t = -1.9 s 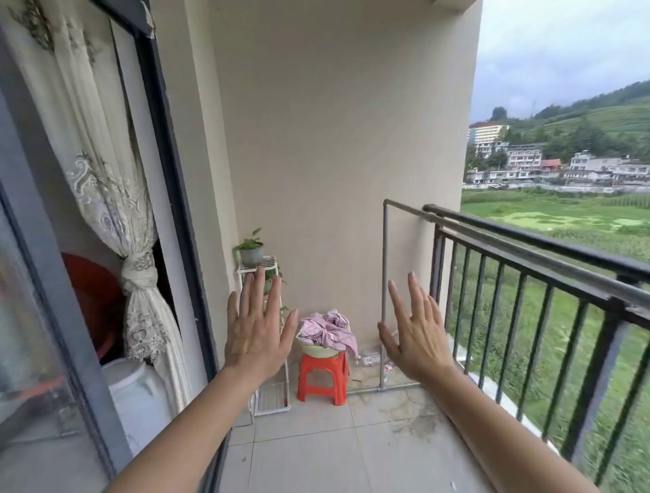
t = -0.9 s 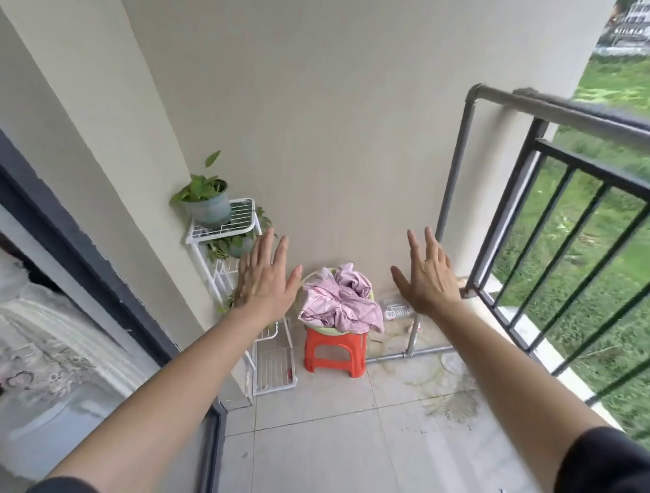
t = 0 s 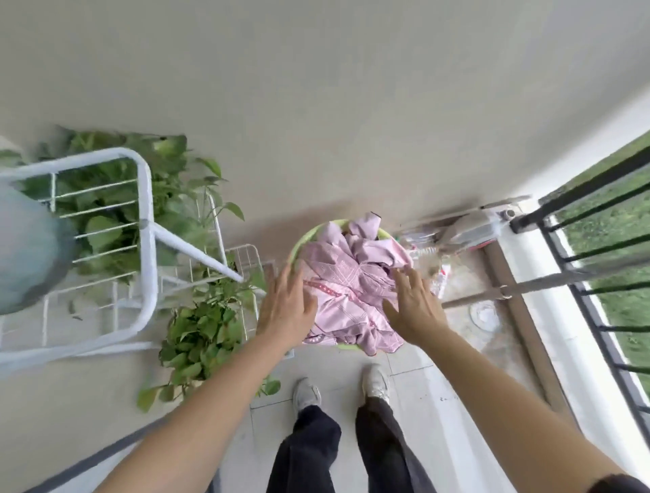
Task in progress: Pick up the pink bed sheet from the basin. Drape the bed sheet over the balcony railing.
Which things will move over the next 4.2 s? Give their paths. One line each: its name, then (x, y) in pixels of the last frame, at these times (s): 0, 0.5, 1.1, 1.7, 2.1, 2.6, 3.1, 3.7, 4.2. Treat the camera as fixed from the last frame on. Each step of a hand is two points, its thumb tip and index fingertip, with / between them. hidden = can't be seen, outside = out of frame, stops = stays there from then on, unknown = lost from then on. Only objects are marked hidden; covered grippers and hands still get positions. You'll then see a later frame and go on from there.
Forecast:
pink patterned bed sheet: (350, 288) (352, 277) (347, 272) (408, 241) (520, 192) (620, 150) (633, 330) outside outside
left hand: (317, 292)/(300, 260) (322, 313)/(308, 297) (325, 292)/(329, 283) (368, 272)/(317, 173) (418, 216)/(393, 216) unknown
right hand: (383, 298)/(394, 266) (363, 323)/(364, 302) (352, 318)/(374, 270) (511, 125)/(487, 135) unknown

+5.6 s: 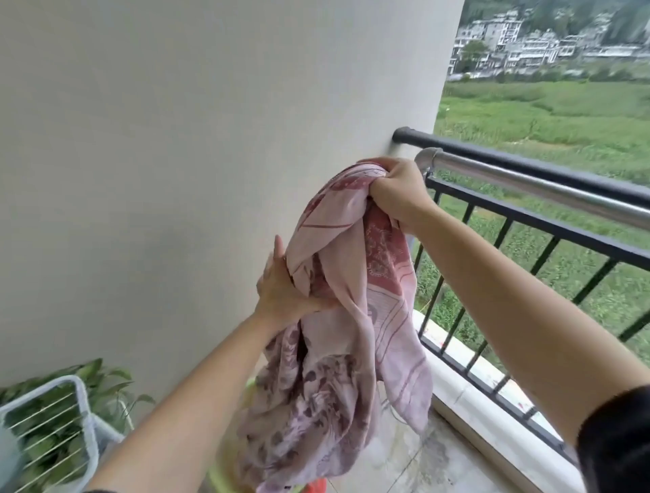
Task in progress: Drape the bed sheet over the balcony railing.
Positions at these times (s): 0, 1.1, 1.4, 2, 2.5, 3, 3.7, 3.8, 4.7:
pink patterned bed sheet: (340, 325) (279, 185) (315, 176) (452, 157) (531, 276) (478, 331) (514, 340) (521, 350) (591, 351)
left hand: (342, 302)/(276, 237) outside (256, 51)/(266, 18) outside (649, 97)/(646, 88) (508, 192)/(493, 190) (517, 150)/(522, 187) (546, 157)/(571, 200) outside
right hand: (377, 188)/(350, 174) (377, 87)/(374, 71) (413, 56)/(429, 41) (614, 71)/(603, 92) outside (560, 297)/(550, 295) outside outside outside

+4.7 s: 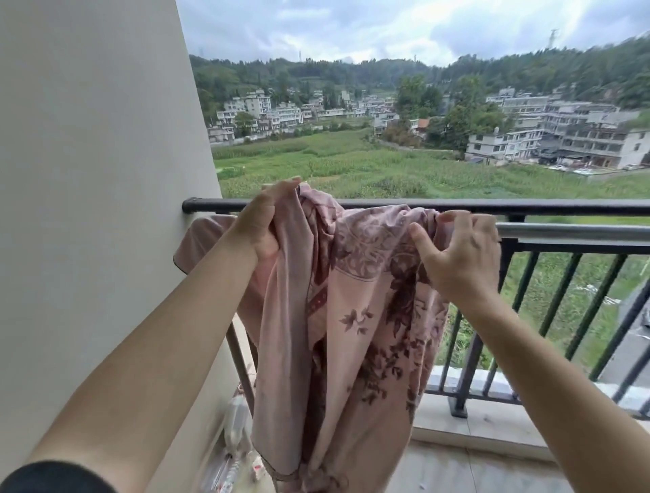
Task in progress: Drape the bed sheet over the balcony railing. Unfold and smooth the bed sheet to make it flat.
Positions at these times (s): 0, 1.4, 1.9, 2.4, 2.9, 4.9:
pink patterned bed sheet: (335, 325) (363, 294) (389, 293) (401, 314) (399, 327) (419, 312)
left hand: (304, 185)/(309, 200) (318, 151)/(337, 168) (329, 225)/(317, 220) (281, 215)/(269, 211) (404, 240)/(403, 224) (443, 381)/(432, 389)
right hand: (416, 225)/(442, 225) (352, 222)/(373, 222) (516, 162)/(499, 163) (532, 207)/(554, 216) (543, 295)/(571, 268) (531, 326)/(537, 312)

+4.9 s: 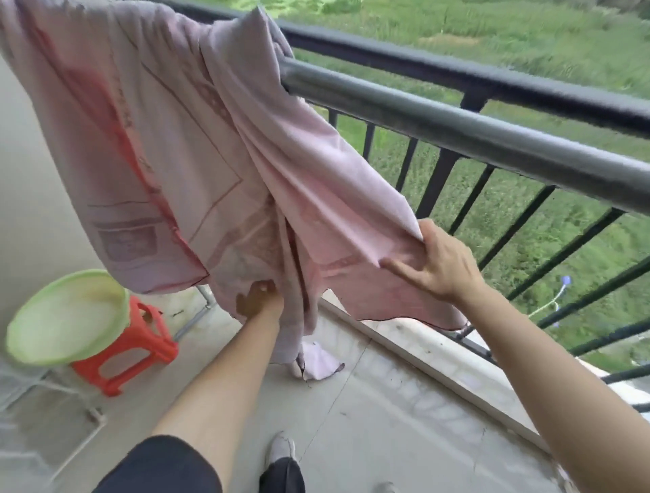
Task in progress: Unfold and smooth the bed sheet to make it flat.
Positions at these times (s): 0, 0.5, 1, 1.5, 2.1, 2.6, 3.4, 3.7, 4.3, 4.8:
pink patterned bed sheet: (239, 178) (253, 197) (252, 203) (217, 284) (172, 301) (200, 262) (284, 242) (280, 257) (276, 273) (389, 291)
left hand: (275, 282)/(264, 285) (322, 327)/(275, 319) (264, 308)/(266, 313) (137, 244)/(138, 262) outside (74, 151)/(18, 125) (311, 302)/(292, 285) (216, 313)/(202, 309) (343, 424)/(309, 381) (453, 452)/(429, 433)
right hand: (385, 259)/(419, 244) (427, 237)/(428, 233) (413, 258)/(434, 249) (330, 296)/(304, 262) (315, 262)/(329, 233) (328, 198)/(327, 215) (478, 263)/(465, 258) (520, 273)/(513, 269) (507, 334)/(512, 350) (641, 306)/(615, 306)

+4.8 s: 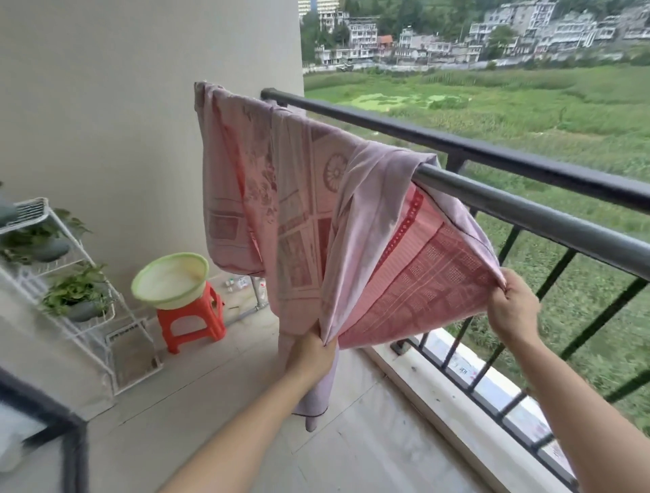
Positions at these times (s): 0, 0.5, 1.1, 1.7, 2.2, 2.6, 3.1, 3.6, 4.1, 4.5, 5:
pink patterned bed sheet: (320, 229) (388, 265) (347, 355) outside outside outside outside outside hidden hidden hidden
left hand: (337, 331)/(332, 328) (505, 354)/(498, 324) (436, 455)/(434, 448) unknown
right hand: (493, 281)/(481, 282) outside outside outside outside unknown

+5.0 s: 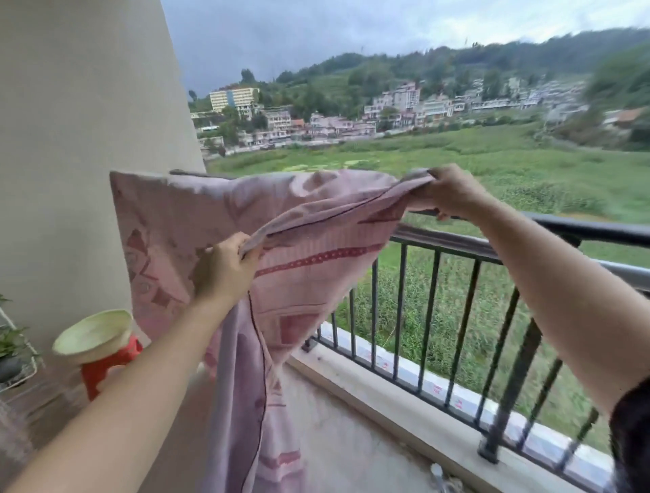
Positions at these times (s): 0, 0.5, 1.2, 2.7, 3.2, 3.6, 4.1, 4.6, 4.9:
pink patterned bed sheet: (254, 264) (259, 297) (328, 308) (381, 313) (430, 345) (520, 335) (494, 322) (564, 343) (495, 339)
left hand: (257, 242)/(251, 249) (372, 316)/(351, 332) (375, 318)/(364, 332) (371, 352)/(371, 301) (511, 218)/(522, 245) (614, 85)/(601, 113) (584, 274)/(549, 247) outside outside/(633, 348)
right hand: (417, 187)/(412, 194) (530, 189)/(514, 200) (581, 193)/(588, 209) (506, 171)/(510, 183) (548, 184)/(547, 173) outside outside outside outside

